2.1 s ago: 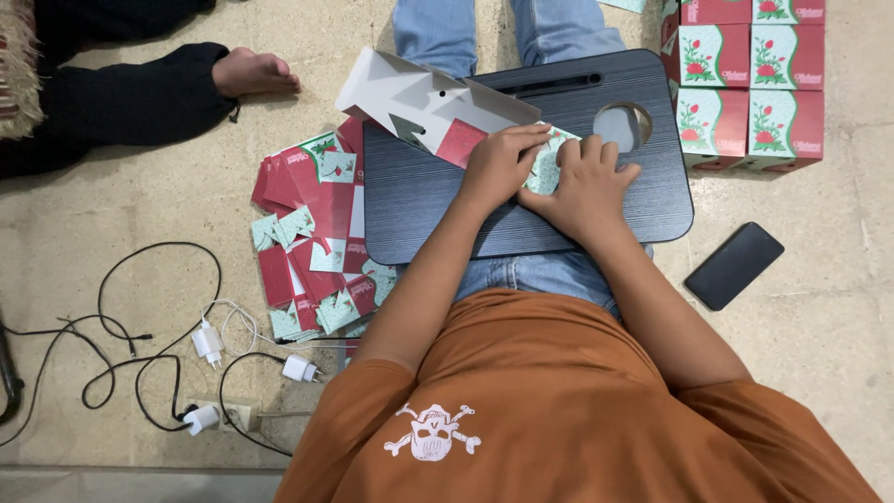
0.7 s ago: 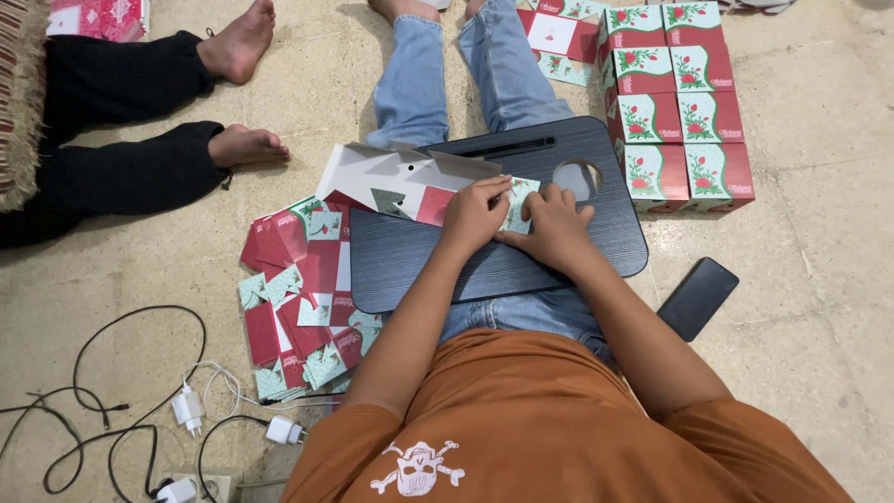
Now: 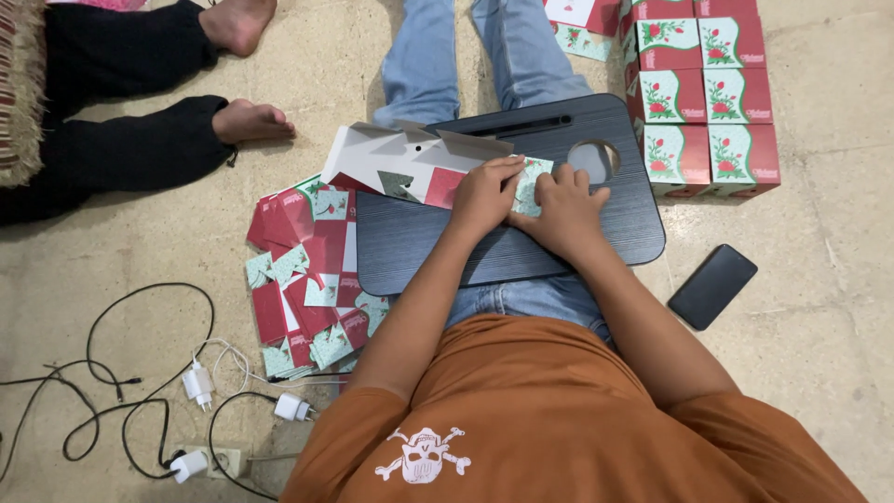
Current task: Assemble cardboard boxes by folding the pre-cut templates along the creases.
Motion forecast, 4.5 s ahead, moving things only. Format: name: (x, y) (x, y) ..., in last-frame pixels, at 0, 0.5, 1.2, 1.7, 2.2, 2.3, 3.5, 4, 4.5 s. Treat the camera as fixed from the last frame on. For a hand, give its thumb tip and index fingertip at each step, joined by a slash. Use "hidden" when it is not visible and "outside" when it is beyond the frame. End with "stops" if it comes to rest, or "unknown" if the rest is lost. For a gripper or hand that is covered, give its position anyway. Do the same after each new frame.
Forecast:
red and mint floral cardboard box template: (436, 166) (435, 168) (433, 158) (450, 148) (479, 148) (471, 155) (473, 194) (470, 186) (478, 187)
left hand: (517, 177)/(527, 164) (518, 178)/(527, 167) (513, 180)/(525, 170) (499, 166)/(498, 158) (510, 168)/(511, 188) (506, 179)/(514, 186) (422, 196)/(440, 184) (441, 207)/(447, 198) (510, 183)/(513, 152)
right hand: (510, 215)/(544, 206) (516, 218)/(541, 184) (518, 192)/(536, 147) (534, 174)/(555, 114) (570, 147)/(607, 101) (564, 153)/(603, 102) (559, 159)/(570, 114) (587, 125)/(572, 132) (538, 160)/(558, 116)

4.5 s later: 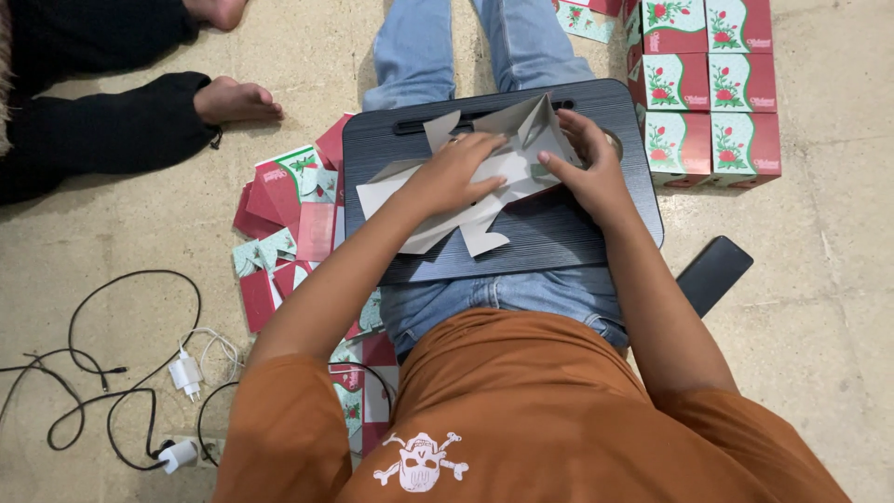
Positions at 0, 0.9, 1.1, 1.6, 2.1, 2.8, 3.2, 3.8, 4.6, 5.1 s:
left hand: (506, 178)/(509, 145) (549, 212)/(543, 139) (548, 206)/(539, 137) (501, 150)/(494, 112) (527, 164)/(524, 131) (526, 166)/(526, 130) stops
right hand: (536, 156)/(557, 109) (548, 152)/(548, 106) (562, 137)/(557, 107) (518, 169)/(522, 136) (518, 214)/(550, 166) (527, 156)/(536, 126) (545, 219)/(560, 180) (543, 171)/(549, 131) (535, 155)/(543, 122) (556, 183)/(582, 153)

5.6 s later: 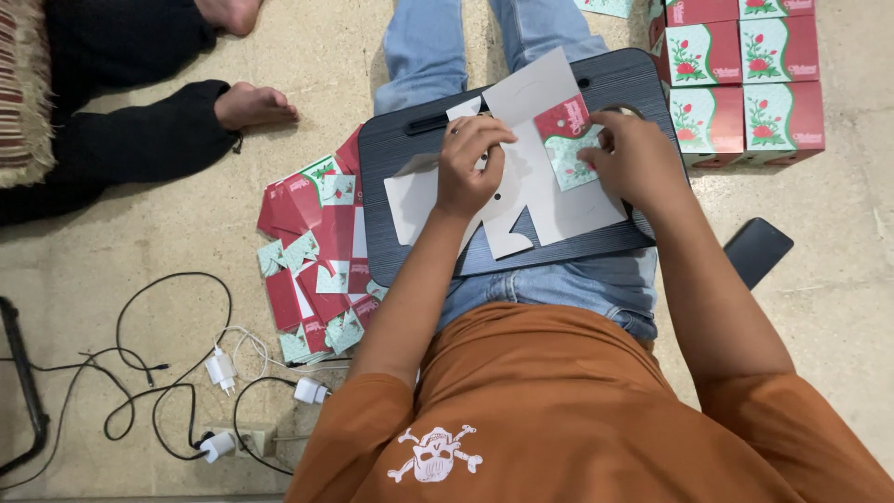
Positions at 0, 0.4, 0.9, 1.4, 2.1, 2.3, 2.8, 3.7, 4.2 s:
red and mint floral cardboard box template: (514, 168) (548, 153) (510, 151) (516, 154) (526, 176) stops
left hand: (495, 138)/(518, 144) (534, 163)/(549, 151) (496, 119)/(510, 121) (455, 122)/(436, 91) (523, 147)/(527, 114) stops
right hand: (588, 157)/(593, 122) (624, 113)/(621, 70) (557, 170)/(530, 121) (522, 207)/(495, 164) (532, 146)/(538, 111) (532, 130)/(533, 99) (577, 220)/(577, 187) (538, 154)/(537, 120) (577, 242)/(585, 203)

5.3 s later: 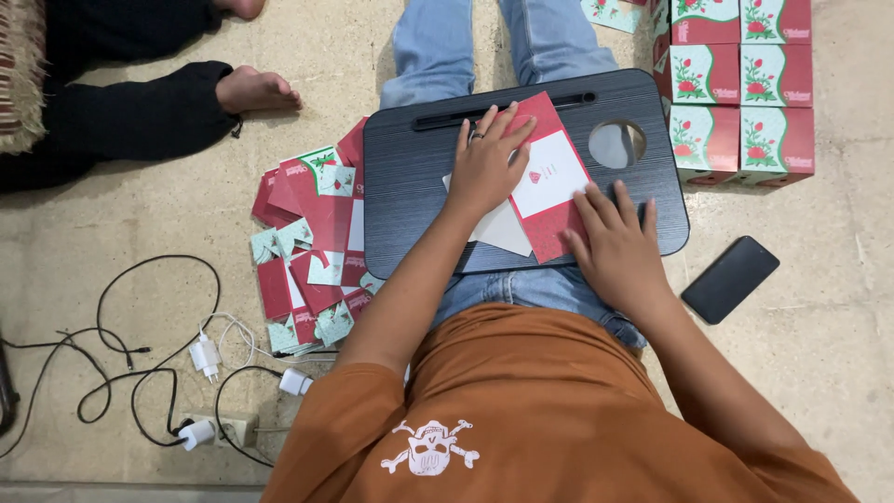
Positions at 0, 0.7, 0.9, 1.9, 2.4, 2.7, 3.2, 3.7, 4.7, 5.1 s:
red and mint floral cardboard box template: (528, 182) (531, 181) (540, 180) (573, 181) (567, 183) (573, 145) (591, 97) (507, 130) (466, 126) (486, 144)
left hand: (524, 149)/(535, 122) (511, 146)/(519, 113) (511, 143)/(511, 106) (467, 130)/(473, 103) (436, 120)/(450, 99) (396, 113)/(409, 86) (396, 112)/(420, 109) (456, 136)/(475, 125) (420, 120)/(429, 113) (438, 123)/(443, 124)
right hand: (566, 231)/(577, 196) (503, 188)/(550, 136) (508, 181)/(552, 130) (646, 110)/(624, 70) (618, 122)/(598, 101) (673, 76)/(639, 56) (709, 72)/(689, 44) (618, 109)/(590, 74) (569, 129)/(583, 91) (614, 88)/(597, 88)

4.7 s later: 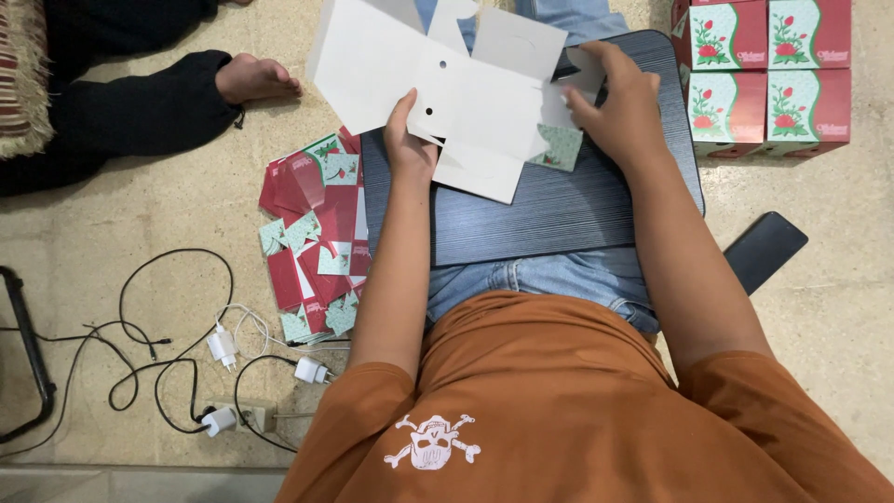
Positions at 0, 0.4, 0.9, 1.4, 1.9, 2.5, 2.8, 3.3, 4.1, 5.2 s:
red and mint floral cardboard box template: (461, 98) (482, 115) (504, 133) (527, 138) (534, 130) (538, 129) (536, 135) (554, 122) (528, 115) (533, 143)
left hand: (413, 93)/(423, 85) (433, 96)/(438, 96) (441, 84)/(468, 91) (496, 100)/(479, 78) (498, 102)/(501, 90) (499, 96)/(490, 117) (493, 93)/(491, 78) (524, 116)/(532, 111) (491, 91)/(490, 108) (480, 81)/(456, 48)
right hand: (569, 96)/(582, 52) (615, 47)/(598, 48) (549, 89)/(542, 86) (542, 86)/(549, 100) (575, 49)/(567, 66) (568, 54)/(566, 72) (575, 46)/(595, 86) (608, 32)/(606, 71) (564, 62)/(561, 60) (567, 43)/(549, 35)

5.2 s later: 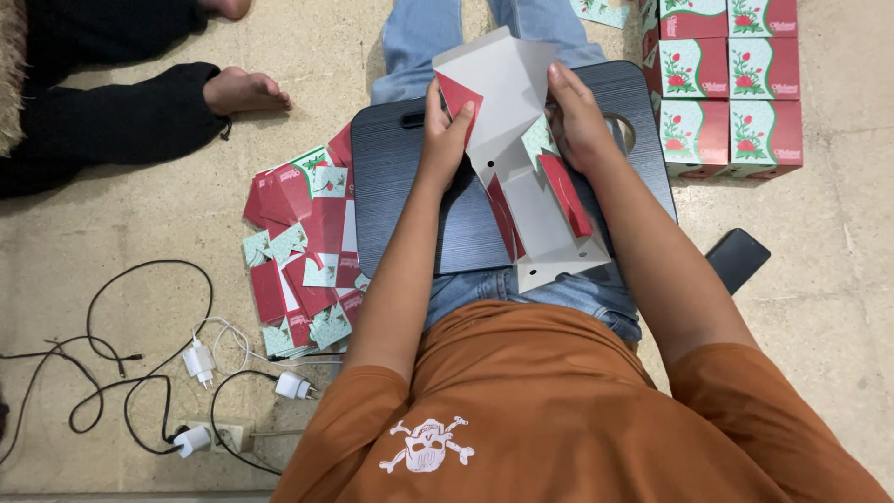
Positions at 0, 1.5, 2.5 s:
red and mint floral cardboard box template: (520, 161) (544, 167) (471, 111)
left hand: (469, 101)/(446, 70) (508, 124)/(509, 117) (409, 110)/(397, 95)
right hand: (552, 69)/(535, 61) (561, 65)/(570, 29) (552, 146)/(568, 155)

